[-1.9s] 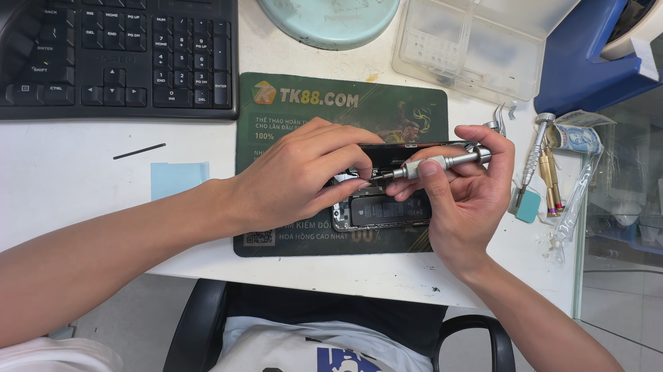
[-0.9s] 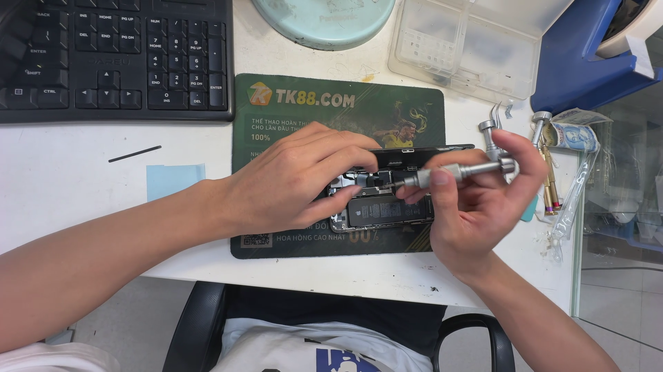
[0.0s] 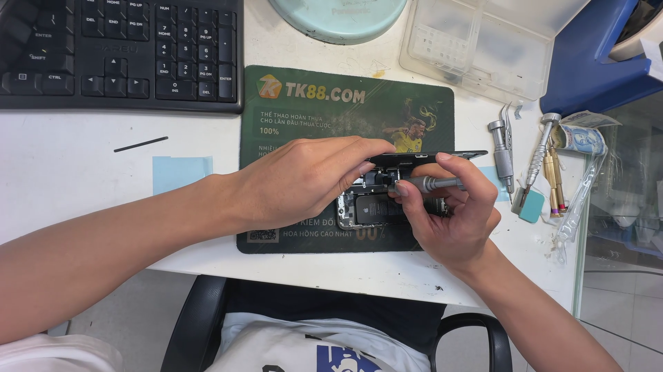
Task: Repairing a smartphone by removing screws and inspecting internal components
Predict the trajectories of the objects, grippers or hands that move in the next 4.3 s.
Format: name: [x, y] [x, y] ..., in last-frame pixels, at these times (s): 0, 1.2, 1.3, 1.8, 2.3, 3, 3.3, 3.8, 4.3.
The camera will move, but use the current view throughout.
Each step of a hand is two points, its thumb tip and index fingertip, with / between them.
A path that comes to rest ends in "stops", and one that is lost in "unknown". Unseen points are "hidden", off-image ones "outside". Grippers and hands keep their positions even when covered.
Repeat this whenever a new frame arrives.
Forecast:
thick silver screwdriver: [435, 184] [408, 200] [405, 192] hidden hidden hidden hidden [507, 154] [505, 145]
left hand: [368, 172]/[388, 151] [363, 167]/[384, 149] [361, 168]/[384, 150] [364, 168]/[384, 145] [363, 159]/[382, 139] [368, 159]/[378, 142] [366, 159]/[377, 146] [372, 161]/[381, 146] [372, 163]/[382, 144]
right hand: [407, 180]/[449, 164] [395, 202]/[394, 196] [378, 194]/[402, 184] [377, 194]/[385, 174] [391, 195]/[381, 176] [377, 192]/[370, 168] [375, 196]/[368, 178] [501, 157]/[493, 152] [440, 184]/[458, 145]

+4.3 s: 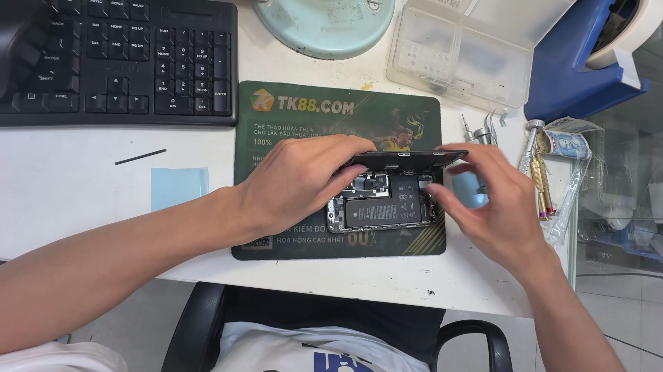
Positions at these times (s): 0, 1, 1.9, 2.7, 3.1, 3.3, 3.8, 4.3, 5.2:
black smartphone: [381, 194] [395, 203] [379, 202] [399, 205] [396, 201] [396, 202] [380, 191] [380, 188] [404, 206]
left hand: [361, 169]/[369, 150] [365, 217]/[378, 182] [357, 232]/[379, 153] [376, 253]/[387, 143] [371, 247]/[383, 139] [372, 249]/[384, 141] [375, 188]/[384, 171] [366, 183]/[372, 165] [416, 223]/[416, 194]
right hand: [428, 188]/[444, 151] [418, 230]/[429, 191] [391, 224]/[404, 176] [405, 231]/[407, 192] [403, 231]/[398, 197] [401, 235]/[390, 204] [408, 208]/[365, 203] [439, 192]/[429, 179] [428, 225]/[437, 180]

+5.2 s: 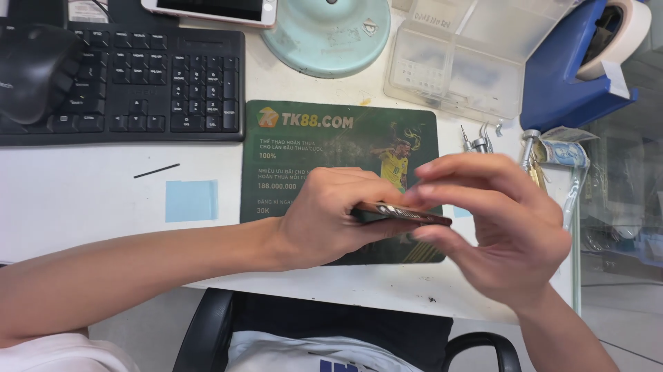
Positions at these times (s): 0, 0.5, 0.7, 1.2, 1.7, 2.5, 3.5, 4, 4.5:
black smartphone: [399, 215] [397, 208] [389, 197] [359, 163] [424, 153] [409, 196] [429, 180] [420, 172] [421, 178]
gold screwdriver with red band: [541, 178] [541, 178] [541, 178] [541, 178] [541, 178] [541, 178] [541, 178] [541, 178] [559, 191]
left hand: [412, 231]/[411, 203] [417, 217]/[415, 202] [418, 212]/[414, 191] [401, 183]/[398, 169] [389, 177]/[397, 153] [391, 195]/[396, 184] [402, 180]/[426, 171] [404, 177]/[405, 162] [404, 182]/[404, 166]
right hand: [420, 232]/[428, 191] [427, 211]/[427, 198] [414, 211]/[423, 187] [384, 201]/[388, 188] [438, 174]/[422, 177] [420, 209]/[422, 155] [576, 175]/[571, 176] [544, 187]/[549, 201] [534, 188]/[542, 201]

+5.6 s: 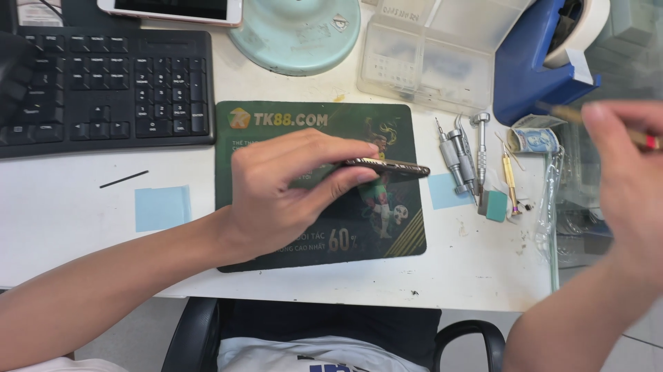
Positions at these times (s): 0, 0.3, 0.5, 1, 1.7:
gold screwdriver with red band: [596, 122] [584, 65] [559, 63] [531, 69] [563, 124]
left hand: [371, 177]/[371, 156] [368, 158]/[366, 142] [374, 167]/[373, 152] [374, 166]/[373, 153] [380, 176]/[381, 164]
right hand: [594, 105]/[599, 108] [591, 39]/[587, 54] [526, 61]/[584, 39] [513, 69]/[548, 37] [493, 88]/[647, 26]

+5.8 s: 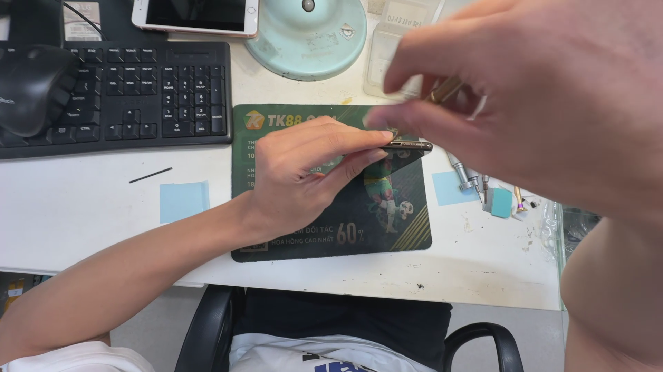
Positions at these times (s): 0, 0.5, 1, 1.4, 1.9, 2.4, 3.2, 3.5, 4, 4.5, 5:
black smartphone: [392, 151] [390, 148] [393, 152] [396, 151] [397, 153] [397, 152] [396, 146] [395, 143] [398, 156] [386, 163] [387, 162]
gold screwdriver with red band: hidden hidden [515, 47] [522, 61] [522, 61] [544, 55] [530, 60] [543, 65] [481, 97] [499, 102] [500, 104]
left hand: [381, 156]/[386, 141] [380, 150]/[385, 137] [383, 153]/[388, 137] [384, 156]/[387, 141] [386, 156]/[390, 143] [386, 150]/[392, 136] [427, 155]/[418, 138] [430, 152]/[428, 129] [439, 164]/[438, 127] [436, 154]/[440, 135] [434, 151]/[440, 132]

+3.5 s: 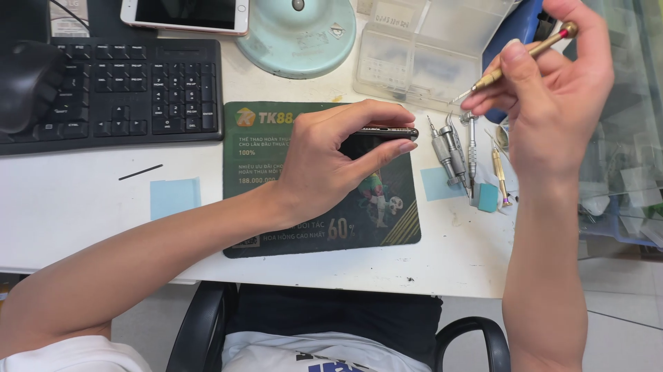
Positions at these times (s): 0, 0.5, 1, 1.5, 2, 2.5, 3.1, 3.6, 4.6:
black smartphone: [377, 136] [380, 149] [369, 156] [370, 155] [378, 141] [378, 142] [378, 143] [377, 140] [381, 145]
gold screwdriver with red band: [518, 62] [460, 92] [475, 96] [476, 98] [477, 93] [463, 109] [465, 107] [471, 105] [463, 95]
left hand: [411, 145]/[409, 123] [419, 156]/[418, 120] [417, 146]/[420, 127] [415, 143]/[420, 125] [417, 148]/[408, 135] [415, 148]/[406, 136] [417, 148]/[409, 134] [417, 145]/[409, 131] [417, 154]/[407, 138]
right hand: [508, 41]/[540, 12] [460, 63]/[481, 33] [478, 65]/[513, 31] [476, 71]/[521, 35] [480, 68]/[496, 48] [457, 100]/[504, 45] [461, 89]/[506, 42] [458, 89]/[514, 40] [414, 113]/[434, 65]

